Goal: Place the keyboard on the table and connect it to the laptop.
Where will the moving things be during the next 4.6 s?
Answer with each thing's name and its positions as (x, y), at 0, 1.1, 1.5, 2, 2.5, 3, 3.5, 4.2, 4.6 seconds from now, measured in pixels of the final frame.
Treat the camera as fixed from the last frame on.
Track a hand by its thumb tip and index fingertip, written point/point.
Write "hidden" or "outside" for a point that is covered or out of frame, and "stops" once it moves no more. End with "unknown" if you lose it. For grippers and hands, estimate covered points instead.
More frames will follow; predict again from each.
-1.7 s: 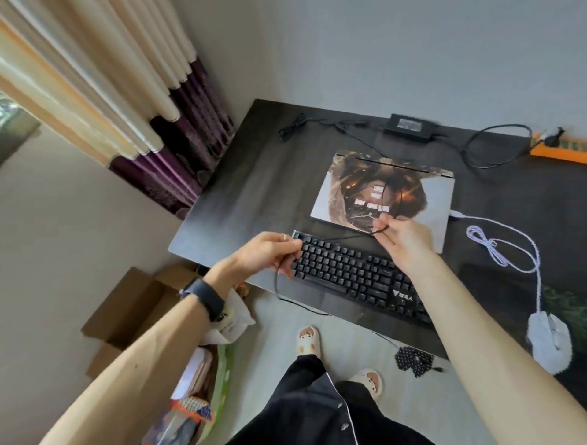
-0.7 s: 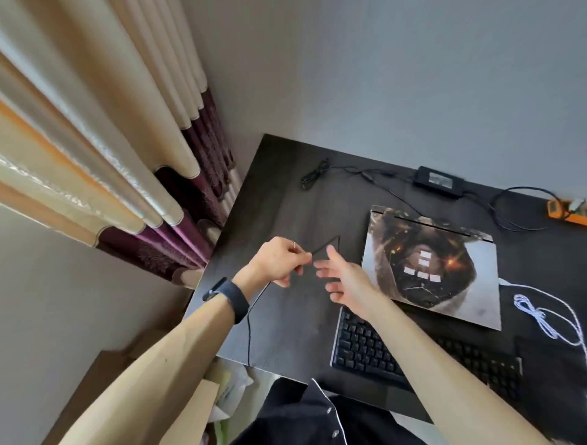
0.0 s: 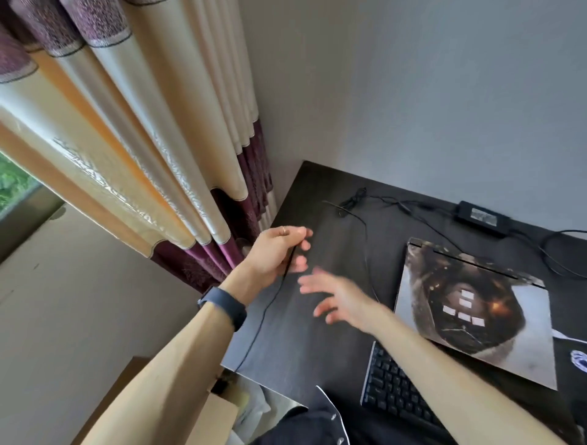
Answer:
black keyboard USB cable: (293, 251) (376, 248) (335, 223) (338, 242) (349, 255) (361, 260) (351, 258) (323, 238) (319, 245)
left hand: (305, 231)/(311, 236) (363, 272)/(366, 303) (308, 235)/(319, 231) (286, 242)/(296, 242) (368, 290)/(373, 271) (373, 291)/(376, 287) (348, 272)/(350, 268) (340, 261)/(343, 258) (364, 270)/(369, 266)
right hand: (313, 271)/(301, 283) (404, 216)/(392, 222) (336, 293)/(327, 296) (377, 299)/(369, 300) (395, 298)/(398, 297) (390, 301)/(390, 293) (415, 272)/(431, 285) (394, 249)/(390, 246) (424, 275)/(429, 266)

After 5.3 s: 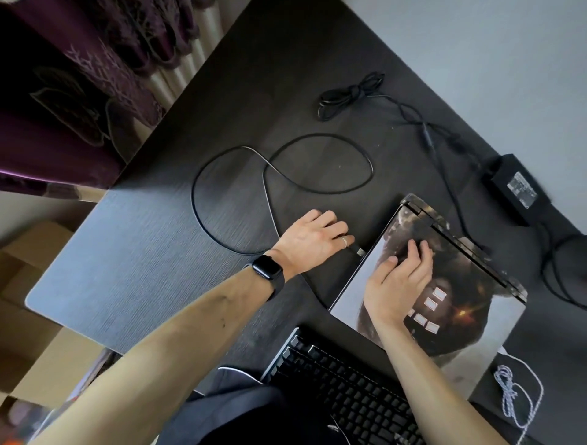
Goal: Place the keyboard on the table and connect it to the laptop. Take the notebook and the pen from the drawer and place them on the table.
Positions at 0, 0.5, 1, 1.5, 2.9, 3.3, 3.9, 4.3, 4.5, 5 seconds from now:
black keyboard USB cable: (268, 163) (268, 165) (266, 164) (263, 163) (284, 139) stops
left hand: (336, 236)/(349, 238) (333, 241)/(344, 244) (332, 239)/(348, 240) (340, 239)/(354, 240) (229, 236)/(267, 225) (244, 221)/(280, 215) (296, 301)/(314, 271) (320, 376)/(340, 342) (351, 407)/(370, 373) outside
right hand: (398, 261)/(412, 246) (397, 260)/(412, 245) (397, 260)/(412, 245) (396, 261)/(412, 245) (322, 296)/(362, 268) (328, 306)/(362, 271) (347, 341)/(358, 314) (354, 432)/(364, 406) outside outside

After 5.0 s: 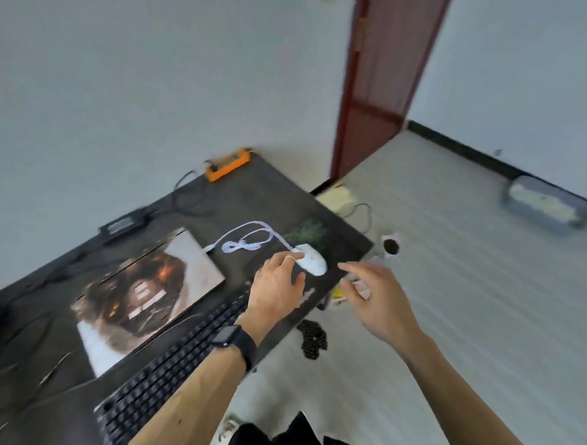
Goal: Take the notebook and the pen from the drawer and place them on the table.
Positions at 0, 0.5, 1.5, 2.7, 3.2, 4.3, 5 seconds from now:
left hand: (300, 275)/(299, 259) outside unknown
right hand: (343, 281)/(339, 268) outside unknown

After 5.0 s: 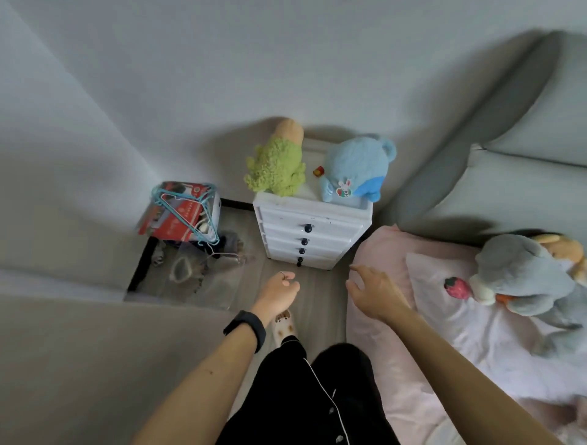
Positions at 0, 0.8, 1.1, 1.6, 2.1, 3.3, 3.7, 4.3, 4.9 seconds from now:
white plastic drawer: (310, 225) (309, 226) (311, 229) (305, 254) (308, 243) (308, 243) (315, 247) (307, 231) (307, 231)
purple illustrated notebook: hidden hidden (288, 232) (288, 232) (288, 232) (263, 236) (231, 230) (262, 267) outside
black click pen: hidden hidden hidden (318, 225) (318, 225) (320, 267) (305, 271) (325, 224) outside
left hand: (297, 284)/(296, 277) (307, 226)/(311, 231) (307, 239)/(311, 242) (298, 281)/(303, 285) (299, 247)/(299, 257) (252, 233)/(244, 241) (215, 235)/(215, 243) (246, 278)/(245, 288) outside
right hand: (348, 283)/(351, 268) (337, 235)/(343, 213) (332, 227)/(342, 213) (328, 233)/(343, 213) (330, 257)/(331, 250) (311, 279)/(310, 282) (295, 280)/(294, 273) (317, 235)/(317, 230) outside

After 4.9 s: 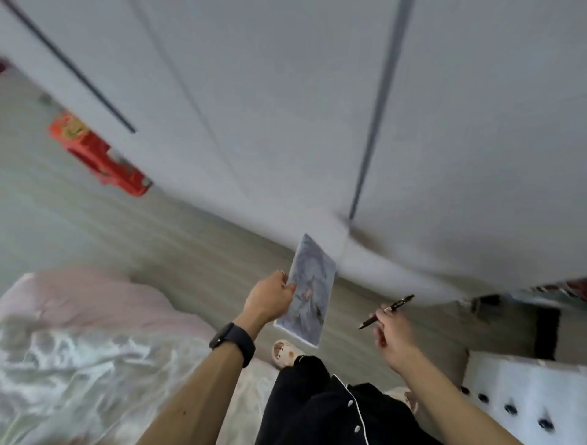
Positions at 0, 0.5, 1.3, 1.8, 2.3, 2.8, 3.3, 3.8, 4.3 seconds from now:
purple illustrated notebook: (307, 291) (71, 267) outside outside outside outside outside outside outside
black click pen: (386, 312) (123, 219) outside outside outside outside outside outside outside
left hand: (291, 282)/(286, 285) (44, 279)/(52, 284) outside outside outside outside outside outside outside
right hand: (378, 314)/(379, 309) (130, 224)/(136, 223) outside outside outside outside outside outside outside

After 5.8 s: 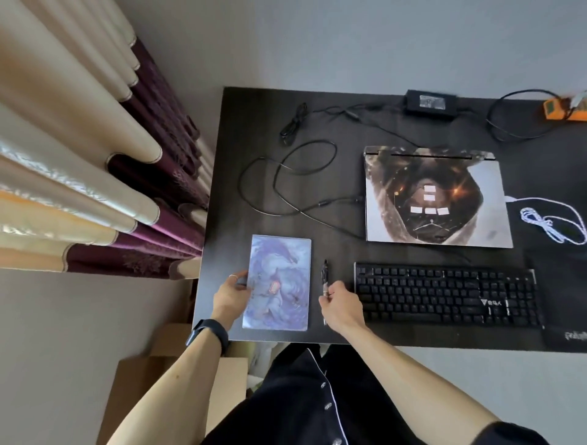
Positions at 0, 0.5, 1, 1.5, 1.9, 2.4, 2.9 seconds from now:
left hand: (253, 286)/(251, 273) (257, 296)/(248, 271) (253, 305)/(246, 275) (250, 303)/(245, 278) (250, 305)/(247, 278) (251, 304)/(247, 279) (256, 305)/(246, 277)
right hand: (324, 295)/(330, 295) (318, 295)/(321, 300) (320, 299)/(329, 297) (322, 300)/(328, 300) (322, 300)/(327, 300) (320, 296)/(325, 297) (336, 308)/(336, 303)

